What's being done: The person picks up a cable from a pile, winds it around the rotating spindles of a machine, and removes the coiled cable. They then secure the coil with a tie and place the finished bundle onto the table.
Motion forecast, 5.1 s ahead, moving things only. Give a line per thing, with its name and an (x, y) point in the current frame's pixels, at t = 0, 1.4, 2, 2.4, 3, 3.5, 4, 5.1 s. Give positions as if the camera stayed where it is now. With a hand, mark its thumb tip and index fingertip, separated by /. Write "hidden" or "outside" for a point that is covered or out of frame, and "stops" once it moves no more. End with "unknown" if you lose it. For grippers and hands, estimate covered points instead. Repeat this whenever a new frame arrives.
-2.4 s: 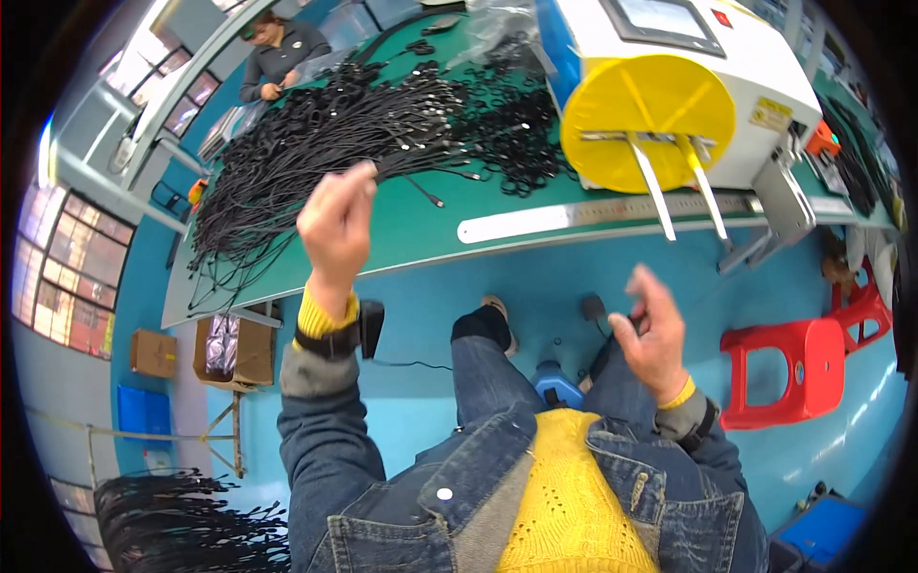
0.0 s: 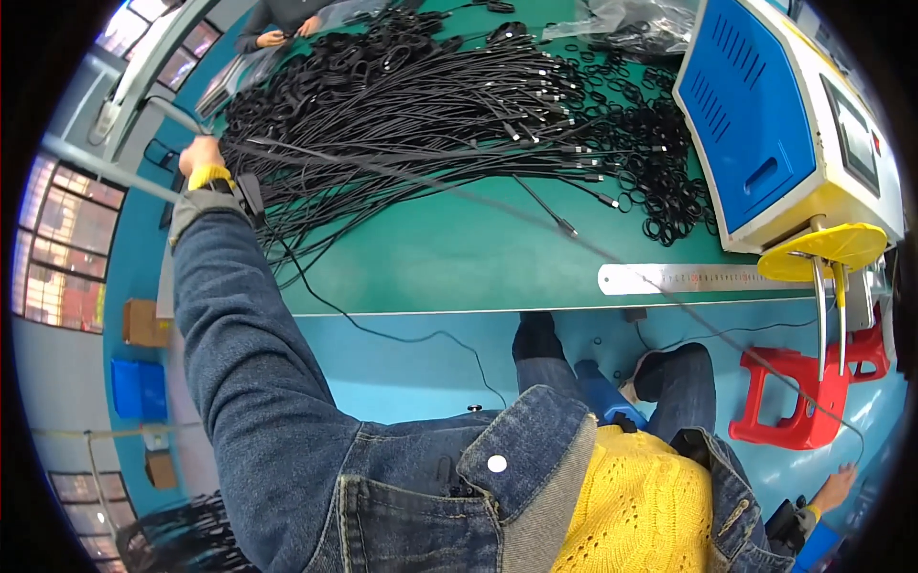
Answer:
black cable: (531, 218) (822, 287) (806, 239) (806, 237) (810, 240) (804, 246) (800, 238) (832, 304)
left hand: (215, 145)/(212, 147) (812, 298)/(814, 287) (807, 258)/(800, 244) (804, 253)/(796, 238) (802, 249)/(795, 240) (792, 253)/(784, 242) (786, 249)/(779, 232) (810, 324)/(832, 298)
right hand: (843, 483)/(848, 477) (824, 299)/(833, 293) (805, 256)/(805, 255) (810, 252)/(811, 256) (813, 252)/(812, 260) (813, 267)/(817, 267) (772, 352)/(769, 347) (795, 336)/(791, 334)

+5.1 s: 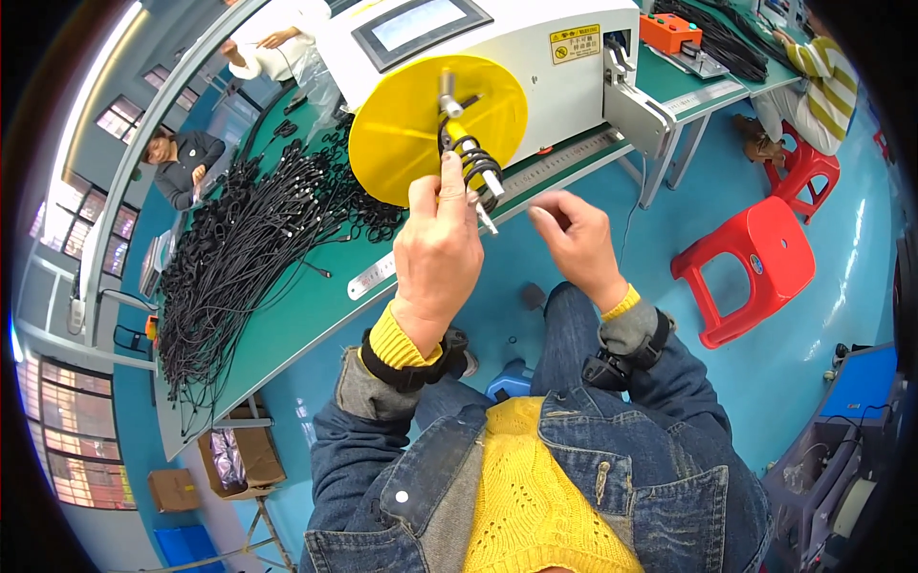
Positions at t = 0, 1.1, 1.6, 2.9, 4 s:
black cable: (470, 160) (499, 177) (525, 293) (442, 365) (392, 321)
left hand: (464, 199)/(451, 159) (493, 202)/(472, 191) (522, 319)/(509, 308) (460, 385)/(458, 390) (412, 321)/(418, 326)
right hand: (538, 213)/(539, 216) (497, 186)/(507, 153) (532, 293)/(532, 275) (444, 361)/(435, 352) (416, 319)/(415, 327)

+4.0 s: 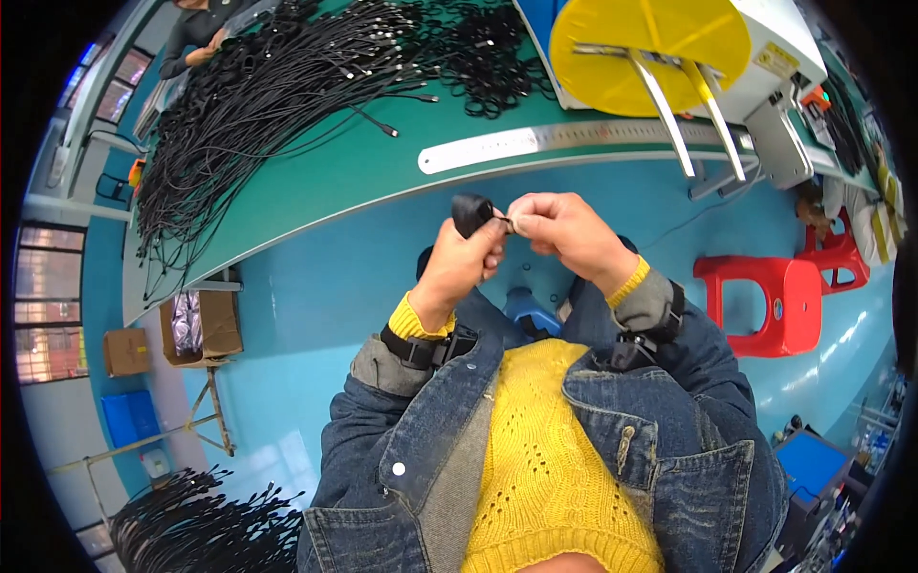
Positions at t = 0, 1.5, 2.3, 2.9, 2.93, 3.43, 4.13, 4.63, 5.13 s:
black cable: (472, 215) (503, 291) hidden hidden hidden hidden hidden hidden hidden
black cable: hidden hidden (380, 71) (408, 76) (412, 86) (314, 178) (668, 85) (644, 72) (659, 92)
left hand: (501, 223)/(502, 232) (516, 308)/(506, 310) (431, 58)/(422, 62) (397, 81)/(398, 64) (399, 94)/(400, 77) (398, 128)/(402, 115) (632, 93)/(637, 78) (614, 83)/(613, 69) (623, 96)/(625, 74)
right hand: (516, 224)/(507, 233) (516, 289)/(528, 288) (578, 289)/(579, 294) (621, 250)/(616, 241) (624, 246)/(619, 237) (625, 256)/(626, 235) (717, 133)/(727, 124) (692, 125)/(693, 123) (650, 242)/(647, 240)

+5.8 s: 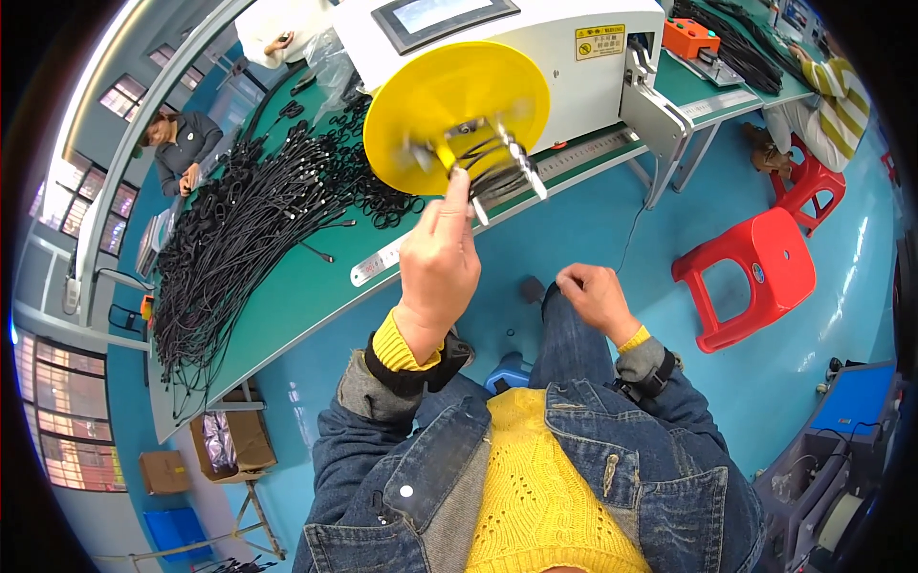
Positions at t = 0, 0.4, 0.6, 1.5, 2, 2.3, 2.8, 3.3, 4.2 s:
black cable: (495, 172) (506, 165) (496, 163) (529, 202) (502, 333) (492, 338) (475, 338) (429, 351) (423, 319)
left hand: (467, 207)/(464, 172) (497, 199)/(486, 152) (485, 185)/(460, 133) (524, 225)/(503, 217) (516, 312)/(521, 311) (516, 349)/(515, 352) (498, 366)/(490, 367) (448, 364)/(449, 367) (438, 317)/(443, 321)
right hand: (563, 275)/(564, 274) (518, 198)/(529, 171) (509, 191)/(523, 133) (523, 217)/(537, 186) (510, 321)/(512, 304) (502, 334)/(507, 319) (479, 338)/(472, 325) (431, 348)/(425, 336) (452, 333)/(450, 342)

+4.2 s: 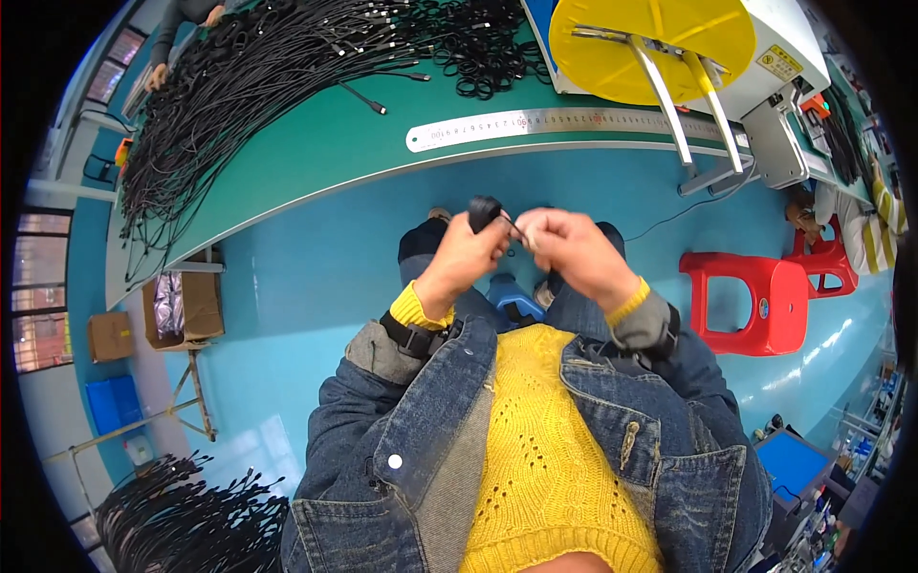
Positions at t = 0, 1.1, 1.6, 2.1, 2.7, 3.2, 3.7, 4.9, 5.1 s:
black cable: (483, 215) (503, 251) (521, 228) (198, 38) hidden hidden hidden hidden hidden
black cable: hidden hidden hidden hidden (320, 78) (264, 60) (468, 218) (627, 44) (658, 65)
left hand: (504, 219)/(505, 225) (530, 279)/(528, 248) (529, 274)/(516, 266) (217, 63)/(229, 57) (329, 85)/(322, 85) (288, 48)/(290, 48) (626, 225)/(636, 214) (605, 64)/(603, 53) (622, 79)/(622, 56)
right hand: (530, 246)/(521, 254) (526, 272)/(517, 238) (483, 258)/(504, 244) (535, 277)/(540, 279) (539, 277)/(544, 280) (566, 264)/(564, 255) (710, 216)/(728, 201) (661, 190)/(662, 194) (647, 206)/(646, 210)

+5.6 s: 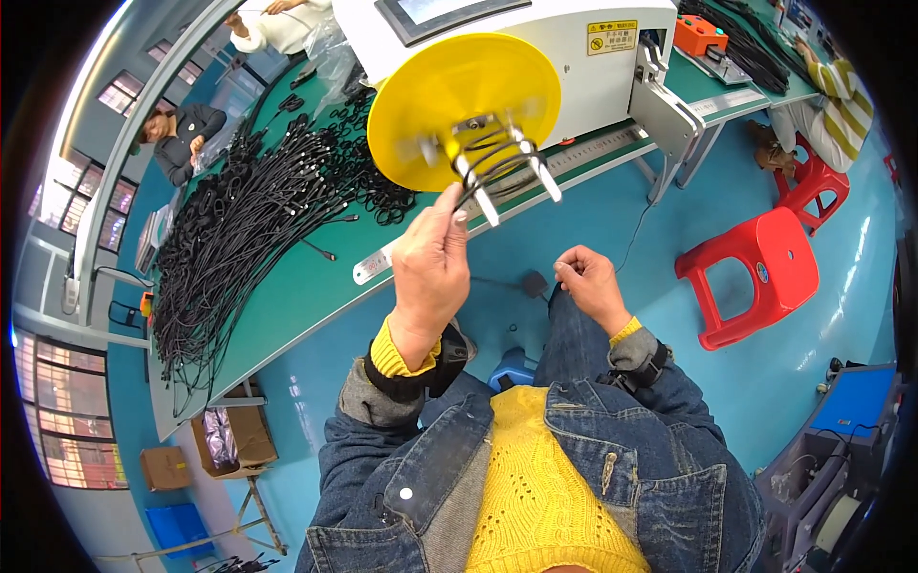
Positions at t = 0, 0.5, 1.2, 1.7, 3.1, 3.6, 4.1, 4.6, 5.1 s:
black cable: (496, 162) (518, 159) (517, 162) (540, 196) (492, 328) (451, 345) (397, 343) (339, 247) (352, 224)
left hand: (463, 215)/(456, 183) (504, 193)/(493, 136) (505, 176)/(478, 148) (534, 215)/(508, 213) (507, 341)/(509, 355) (473, 358)/(473, 363) (416, 346)/(417, 348) (361, 238)/(366, 239) (372, 223)/(363, 223)
right hand: (558, 266)/(559, 268) (527, 185)/(549, 168) (500, 194)/(521, 130) (531, 204)/(550, 174) (500, 328)/(495, 325) (459, 334)/(450, 326) (365, 194)/(370, 190) (385, 223)/(387, 235) (397, 202)/(397, 211)

